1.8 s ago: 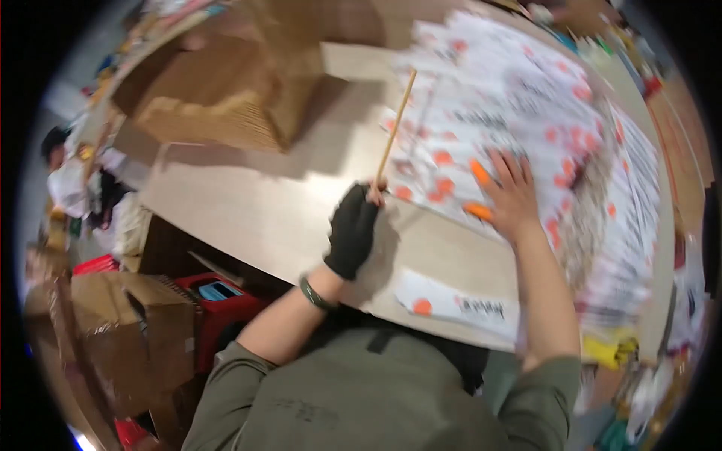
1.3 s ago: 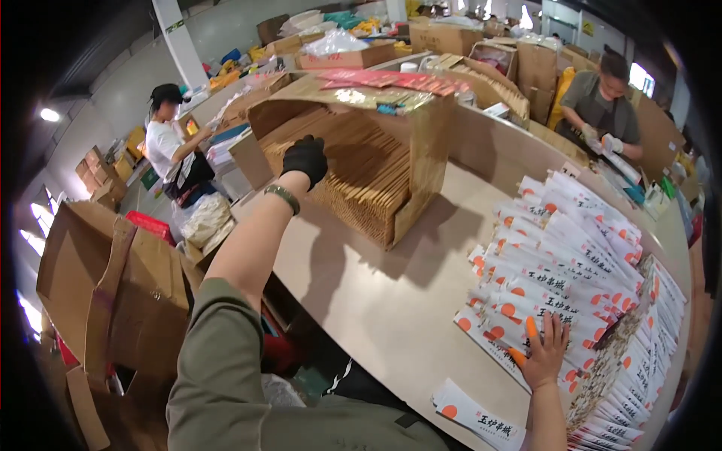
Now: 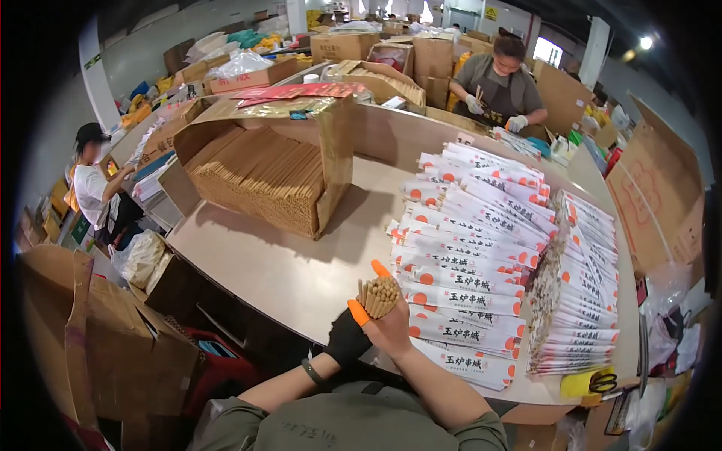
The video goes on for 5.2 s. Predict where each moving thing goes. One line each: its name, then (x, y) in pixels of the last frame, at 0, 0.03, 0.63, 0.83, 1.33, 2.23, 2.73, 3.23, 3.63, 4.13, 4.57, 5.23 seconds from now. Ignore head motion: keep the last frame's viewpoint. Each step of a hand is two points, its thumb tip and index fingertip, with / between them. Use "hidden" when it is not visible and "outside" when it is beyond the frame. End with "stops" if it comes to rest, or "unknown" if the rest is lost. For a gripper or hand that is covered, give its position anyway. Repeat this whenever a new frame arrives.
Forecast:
bunch of bamboo chopsticks: (378, 300) (380, 306) (333, 272) (352, 275) (347, 276) (347, 308) (356, 263) (370, 288) (361, 297) (377, 249) (361, 270) (364, 301)
white printed chopstick sleeve: (458, 362) (458, 362) (458, 362) (456, 362) (463, 364) (477, 354) (467, 331) (467, 337) (467, 337) (467, 337) (467, 337) hidden
white printed chopstick sleeve: hidden hidden hidden hidden hidden hidden hidden (460, 369) (473, 355) (454, 357) (465, 324) (465, 324)
white printed chopstick sleeve: hidden hidden hidden hidden hidden hidden hidden hidden hidden hidden (461, 369) (479, 354)
left hand: (381, 324)/(375, 307) (381, 327)/(374, 309) (358, 328)/(360, 311) (368, 334)/(369, 322) (350, 324)/(344, 319) (326, 324)/(323, 307) (363, 312)/(357, 302) (357, 326)/(350, 315) (340, 328)/(336, 316) (390, 320)/(391, 315) (358, 320)/(357, 316) (337, 329)/(334, 321)
right hand: (352, 303)/(375, 265) (354, 307)/(373, 272) (426, 367)/(430, 351) (427, 375)/(426, 362) (429, 363)/(436, 359) (444, 354)/(448, 348) (424, 346)/(427, 328) (428, 370)/(431, 363) (447, 350)/(453, 350) (412, 350)/(419, 329) (426, 376)/(428, 365) (442, 359)/(447, 351)

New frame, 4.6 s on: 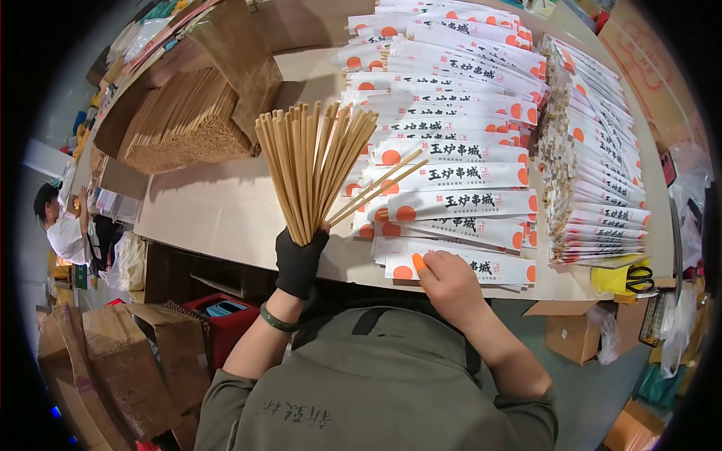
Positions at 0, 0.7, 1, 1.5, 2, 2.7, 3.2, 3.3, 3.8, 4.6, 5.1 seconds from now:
bunch of bamboo chopsticks: (309, 169) (323, 205) (290, 144) (294, 171) (315, 186) (300, 156) (302, 179) (301, 186) (321, 173) (307, 133) (309, 167)
white printed chopstick sleeve: (460, 268) (477, 248) (457, 206) stops
white printed chopstick sleeve: hidden hidden hidden (461, 262) (477, 242) (458, 185) stops
white printed chopstick sleeve: hidden hidden hidden hidden hidden (458, 263) (464, 266) (470, 256) (480, 249) (464, 174) (477, 159)
left hand: (323, 229)/(322, 224) (300, 249)/(295, 240) (343, 220)/(337, 220) (311, 224)/(303, 218) (305, 244)/(299, 232) (316, 218)/(317, 219) (304, 234)/(294, 228) (305, 239)/(293, 229) (303, 239)/(297, 228) (346, 209)/(349, 210) (329, 226)/(326, 227)
right hand: (423, 279)/(421, 265) (435, 257)/(439, 245) (413, 239)/(413, 216) (423, 272)/(424, 261) (442, 239)/(451, 239) (421, 279)/(415, 263) (427, 258)/(436, 256) (434, 252)/(444, 251) (431, 243)/(438, 235) (429, 217)/(431, 191) (419, 284)/(404, 262)

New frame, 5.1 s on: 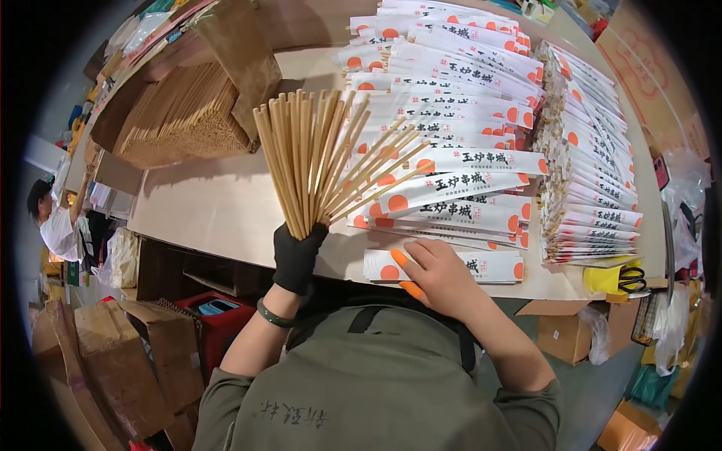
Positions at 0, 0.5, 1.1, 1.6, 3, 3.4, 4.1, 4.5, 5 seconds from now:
bunch of bamboo chopsticks: (307, 163) (288, 189) (295, 196) (283, 148) (261, 137) (250, 131) (280, 173) (272, 188) (286, 196)
white printed chopstick sleeve: (446, 266) (459, 266) (471, 253) (443, 194) (443, 194) hidden hidden hidden hidden
white printed chopstick sleeve: hidden hidden hidden hidden (471, 164) (448, 175) stops
white printed chopstick sleeve: hidden hidden hidden hidden hidden hidden (447, 267) (450, 267) (467, 253)
left hand: (326, 223)/(322, 224) (303, 251)/(297, 249) (283, 265)/(283, 260) (309, 210)/(313, 213) (301, 195)/(315, 197) (307, 190)/(314, 186) (307, 230)/(307, 233) (293, 246)/(292, 247) (291, 262)/(289, 259)
right hand: (415, 283)/(401, 260) (416, 272)/(421, 264) (431, 258)/(430, 246) (410, 266)/(409, 250) (454, 176)/(456, 164) (420, 208)/(419, 184) (409, 282)/(405, 270) (409, 276)/(410, 269) (424, 255)/(431, 250)

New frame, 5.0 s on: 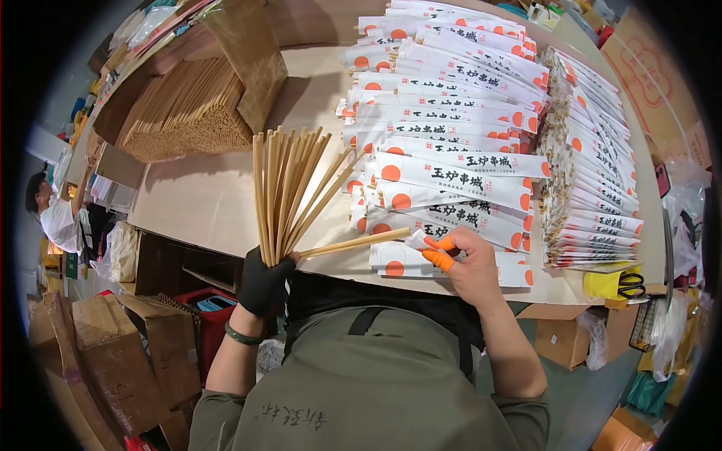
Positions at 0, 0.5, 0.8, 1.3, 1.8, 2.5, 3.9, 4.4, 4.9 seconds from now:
bunch of bamboo chopsticks: (289, 194) (296, 161) (317, 173) (300, 180) (301, 192) (309, 145) (310, 131) (301, 165) (298, 189)
white printed chopstick sleeve: (468, 255) (441, 262) (462, 193) stops
white printed chopstick sleeve: hidden hidden (448, 261) (462, 268) (477, 245) (469, 177) stops
white printed chopstick sleeve: hidden hidden hidden hidden hidden (449, 260) (453, 202) (475, 145) (475, 145)
white printed chopstick sleeve: hidden hidden hidden hidden hidden hidden hidden (457, 269) (475, 249)
left hand: (293, 260)/(290, 257) (334, 232)/(344, 224) (306, 216)/(296, 210) (309, 237)/(305, 231) (298, 258)/(295, 249) (321, 209)/(322, 214) (338, 212)/(341, 205) (316, 227)/(314, 229) (293, 249)/(292, 247)
right hand: (426, 256)/(433, 252) (379, 267)/(375, 253) (420, 273)/(412, 253) (420, 272)/(424, 265) (438, 248)/(446, 243) (418, 279)/(408, 261) (393, 232)/(390, 214) (416, 282)/(415, 272) (432, 253)/(438, 247)

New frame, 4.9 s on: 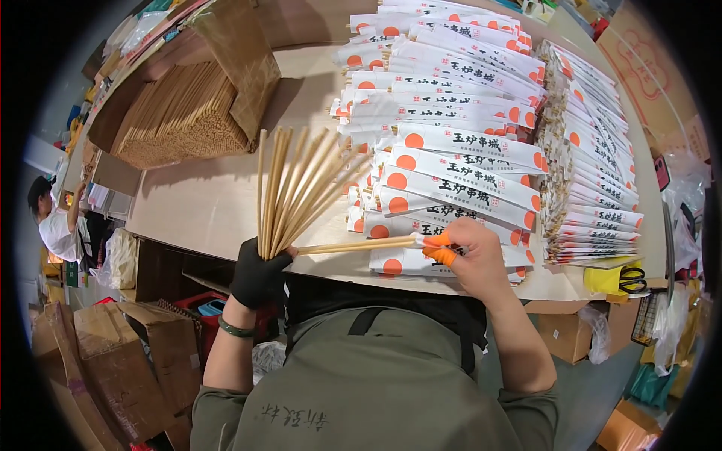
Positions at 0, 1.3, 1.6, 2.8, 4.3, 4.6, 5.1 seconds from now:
bunch of bamboo chopsticks: (293, 192) (299, 191) (306, 161) (294, 194) (319, 165) (309, 170) (323, 200)
white printed chopstick sleeve: (474, 248) (466, 177) (466, 177) (466, 177) hidden hidden hidden
white printed chopstick sleeve: hidden (475, 244) (442, 255) (454, 115) hidden hidden hidden
white printed chopstick sleeve: hidden hidden hidden (476, 246) (460, 172) (460, 172) hidden
white printed chopstick sleeve: hidden hidden hidden hidden (461, 285) (480, 248) (488, 259)
left hand: (291, 252)/(289, 250) (298, 254)/(294, 252) (322, 243)/(335, 238) (285, 258)/(283, 256) (313, 221)/(308, 222) (304, 231)/(300, 233) (296, 249)/(297, 244)
right hand: (430, 253)/(436, 246) (431, 244)/(439, 237) (389, 273)/(387, 261) (434, 249)/(441, 243) (413, 283)/(415, 275) (429, 235)/(441, 238) (433, 247)/(435, 240)

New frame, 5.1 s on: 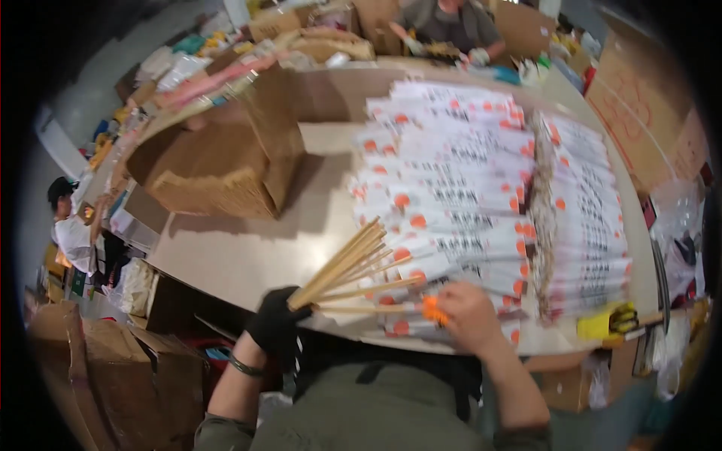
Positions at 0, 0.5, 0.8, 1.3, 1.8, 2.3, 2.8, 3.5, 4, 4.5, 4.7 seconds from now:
bunch of bamboo chopsticks: (341, 268) (344, 229) (323, 228) (331, 240) (324, 268) (321, 205) (320, 240) (312, 251) (327, 266) (331, 279) (313, 225)
white printed chopstick sleeve: (468, 313) (457, 273) (457, 273) (457, 273) (457, 273) (457, 273) hidden hidden hidden hidden hidden
white printed chopstick sleeve: hidden (455, 328) (454, 328) (457, 330) (476, 304) (442, 293) hidden hidden hidden hidden hidden
white printed chopstick sleeve: hidden hidden hidden hidden hidden hidden (450, 328) (454, 328) (462, 327) (468, 317) (474, 280)
left hand: (315, 308)/(315, 303) (339, 279)/(337, 279) (326, 278)/(323, 280) (323, 289)/(319, 287) (321, 312)/(319, 309) (352, 273)/(364, 269) (314, 280)/(309, 278) (313, 293)/(317, 298) (321, 312)/(318, 311) (307, 317)/(306, 315) (319, 280)/(320, 282)
right hand: (433, 312)/(434, 306) (422, 332)/(417, 319) (420, 340)/(418, 329) (417, 340)/(420, 332) (433, 306)/(444, 307) (390, 302)/(380, 282) (435, 223)/(438, 181) (422, 345)/(418, 327) (426, 328)/(429, 321) (428, 321)/(435, 314) (436, 274)/(443, 260)

